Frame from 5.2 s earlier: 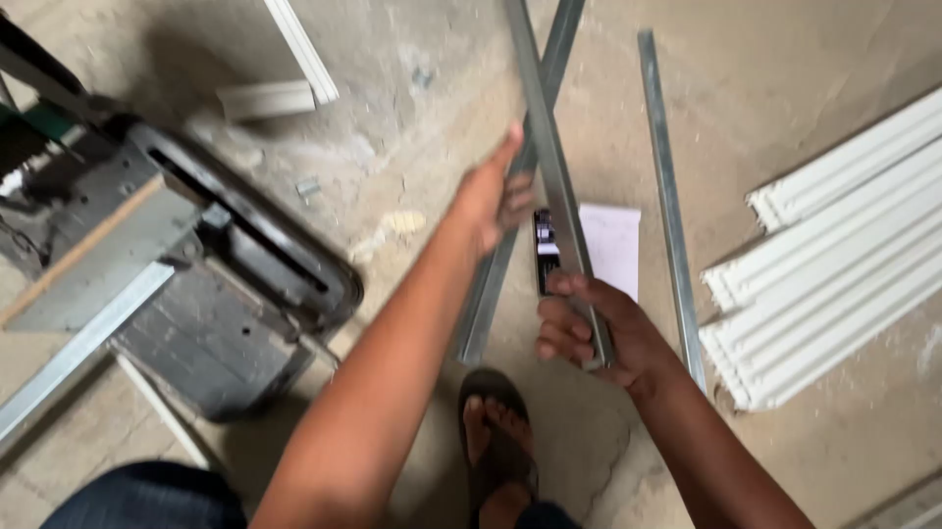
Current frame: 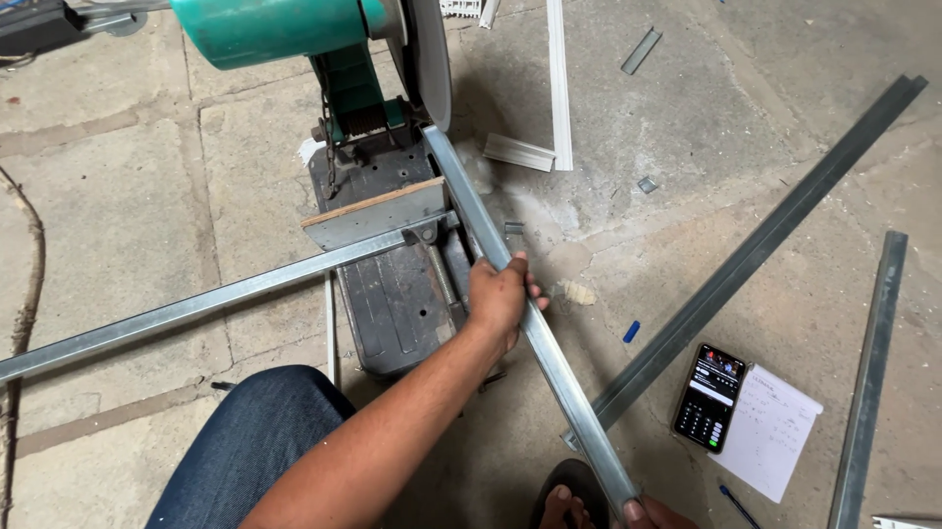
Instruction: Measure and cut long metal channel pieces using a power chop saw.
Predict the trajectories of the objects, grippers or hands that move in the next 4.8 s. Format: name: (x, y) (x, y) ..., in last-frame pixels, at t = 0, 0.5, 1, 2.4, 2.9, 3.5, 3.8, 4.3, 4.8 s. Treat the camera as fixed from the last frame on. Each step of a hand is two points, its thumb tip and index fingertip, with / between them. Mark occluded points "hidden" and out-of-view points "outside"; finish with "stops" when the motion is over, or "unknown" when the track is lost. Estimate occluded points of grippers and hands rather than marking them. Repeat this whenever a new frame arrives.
short galvanized metal channel: (530, 320) (539, 318) (525, 318) (571, 328) (579, 329) (866, 428) (889, 474) (875, 438) (875, 438)
galvanized metal channel: (754, 250) (754, 250) (754, 250) (754, 250) (754, 250) (754, 250) (754, 250) (739, 284) (787, 247)
long galvanized metal channel: (762, 257) (762, 257) (762, 257) (762, 257) (762, 257) (762, 257) (762, 257) (744, 288) (790, 250)
left hand: (527, 255)/(520, 263) (532, 241)/(524, 249) (520, 242)/(512, 252) (547, 267)/(547, 253) (535, 291)/(543, 262) (646, 396)/(651, 385) (618, 418)/(620, 409) (574, 388)/(576, 381) (589, 386)/(584, 380)
right hand: (631, 492)/(620, 494) (635, 483)/(628, 503) (629, 488)/(619, 503) (664, 492)/(685, 494) (674, 504)/(708, 492) outside outside (608, 368)/(651, 381) (645, 373)/(651, 382)

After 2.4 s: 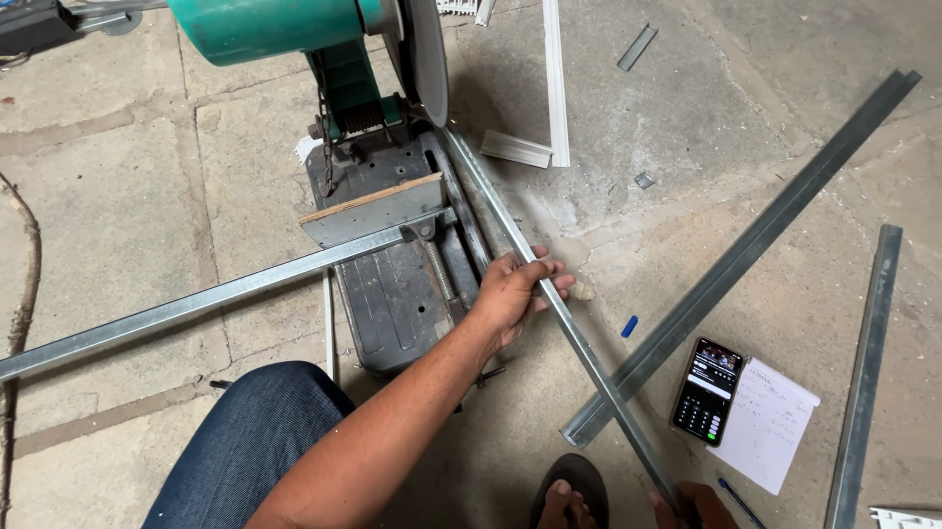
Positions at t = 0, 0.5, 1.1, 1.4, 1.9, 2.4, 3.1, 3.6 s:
short galvanized metal channel: (565, 320) (621, 315) (865, 422) (882, 467) (906, 374) stops
galvanized metal channel: (748, 253) (748, 253) (748, 253) (748, 253) (731, 281) (778, 244) (748, 243) (714, 253)
long galvanized metal channel: (757, 259) (757, 259) (757, 259) (757, 259) (735, 285) (778, 250) (748, 249) (714, 258)
left hand: (543, 264)/(544, 250) (531, 287)/(539, 259) (639, 391)/(645, 381) (612, 414)/(615, 406) (570, 384)/(571, 378) (584, 384)/(580, 378) (592, 380)/(596, 398) (649, 316)/(634, 357)
right hand: (658, 489)/(679, 491) (667, 499)/(700, 487) outside outside (604, 366)/(646, 380) (640, 371)/(646, 380) (634, 350)/(642, 364) (634, 327)/(632, 336)

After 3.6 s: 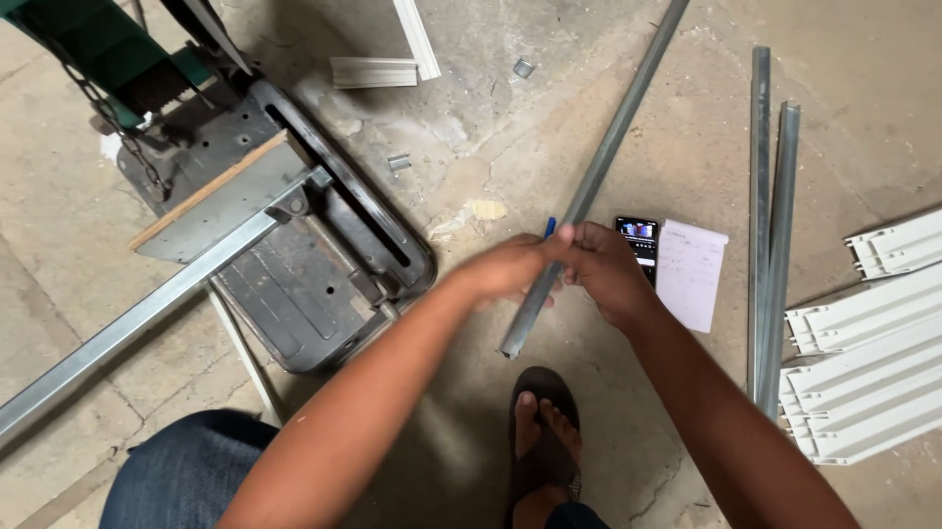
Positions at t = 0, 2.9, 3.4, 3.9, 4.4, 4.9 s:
galvanized metal channel: (603, 159) hidden hidden (421, 248) (360, 404) (369, 403)
long galvanized metal channel: (606, 162) (625, 115) stops

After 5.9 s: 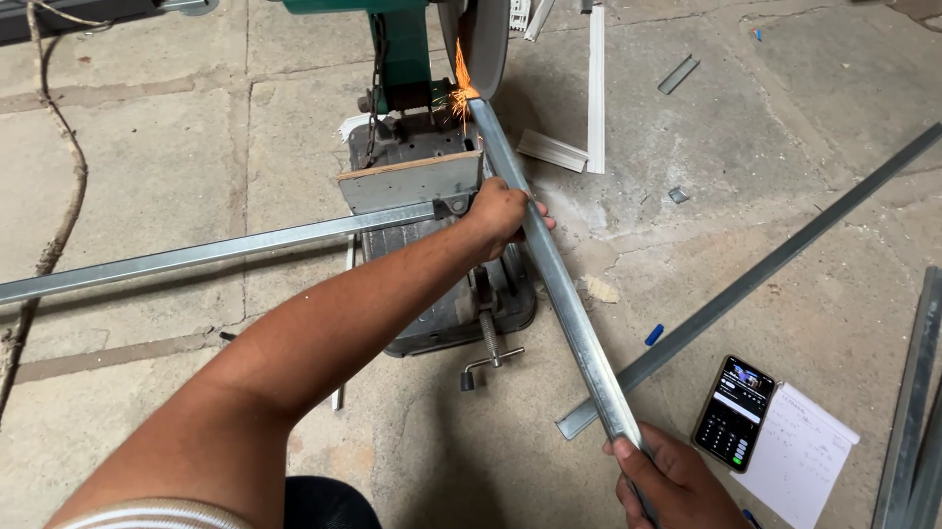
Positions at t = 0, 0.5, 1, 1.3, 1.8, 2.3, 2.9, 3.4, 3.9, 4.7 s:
galvanized metal channel: (559, 291) (566, 287) (572, 287) (572, 288) (573, 284) (578, 284) (583, 286) (585, 283) (589, 282) (592, 288)
left hand: (522, 194)/(524, 192) (525, 191)/(520, 184) (536, 191)/(524, 183) (532, 188)/(521, 182) (533, 187)/(522, 179) (537, 183)/(521, 174) (542, 180)/(526, 174) (544, 180)/(536, 179) stops
right hand: (616, 435)/(609, 449) (622, 434)/(616, 449) (627, 436)/(623, 454) (624, 435)/(621, 451) (629, 432)/(624, 449) (637, 431)/(633, 449) (647, 437)/(641, 451) (657, 439)/(653, 450) (665, 435)/(664, 447) (658, 451)/(651, 453)

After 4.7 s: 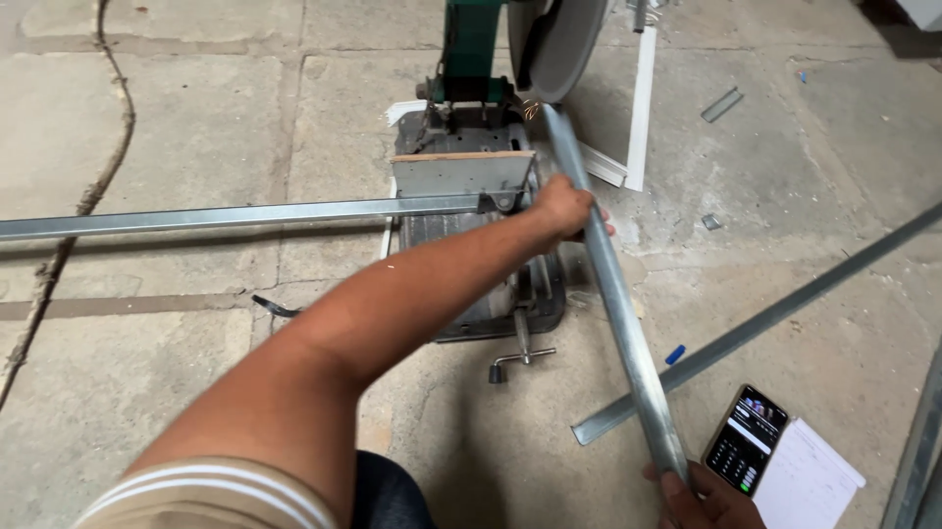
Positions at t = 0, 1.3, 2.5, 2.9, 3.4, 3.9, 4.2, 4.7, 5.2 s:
galvanized metal channel: (618, 306) (675, 296) (690, 305) (685, 293) (678, 300) (664, 289) (664, 289) (691, 279) (720, 317)
left hand: (589, 195)/(580, 191) (630, 189)/(627, 185) (671, 195)/(643, 213) (686, 195)/(643, 213) (656, 193)/(635, 214) (618, 194)/(625, 191) (631, 196)/(637, 201) (643, 205)/(646, 201) (688, 278)/(698, 246)
right hand: (665, 474)/(657, 475) (719, 448)/(710, 455) (749, 435)/(713, 453) (751, 425)/(738, 475) (720, 427)/(704, 470) (691, 458)/(719, 447) (692, 469)/(731, 455) (768, 463)/(802, 467) (782, 507)/(807, 511)

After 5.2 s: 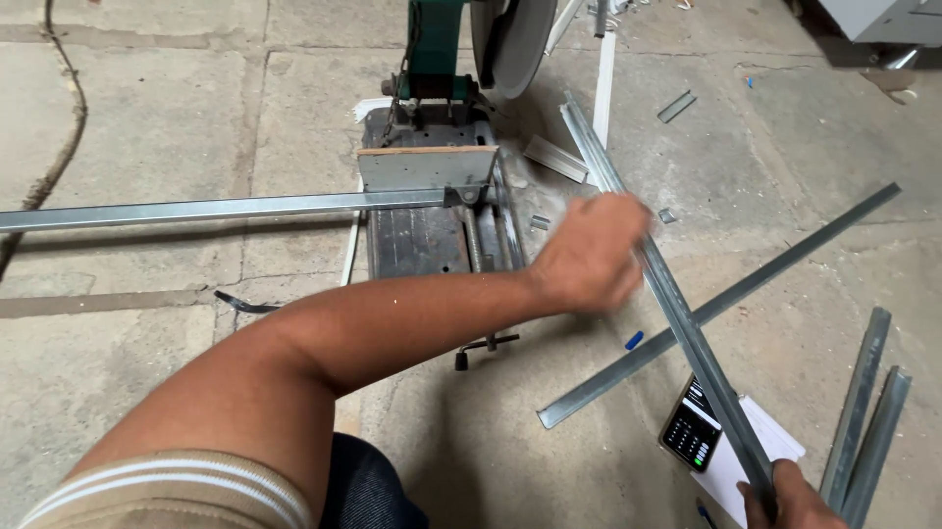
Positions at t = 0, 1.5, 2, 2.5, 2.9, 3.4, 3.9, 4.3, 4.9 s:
galvanized metal channel: (673, 301) (647, 313) (627, 305) (640, 307) (768, 378) (874, 502) outside stops
long galvanized metal channel: (727, 300) (727, 300) (727, 300) (727, 300) (727, 300) (737, 326) (758, 318) (779, 349) (727, 434)
left hand: (639, 265)/(646, 234) (633, 241)/(624, 252) (601, 241)/(601, 235) (622, 233)/(602, 238) (644, 250)/(619, 263) (590, 412)/(569, 397) (580, 420)/(575, 404) (594, 484)/(599, 472) (560, 408)/(589, 383)

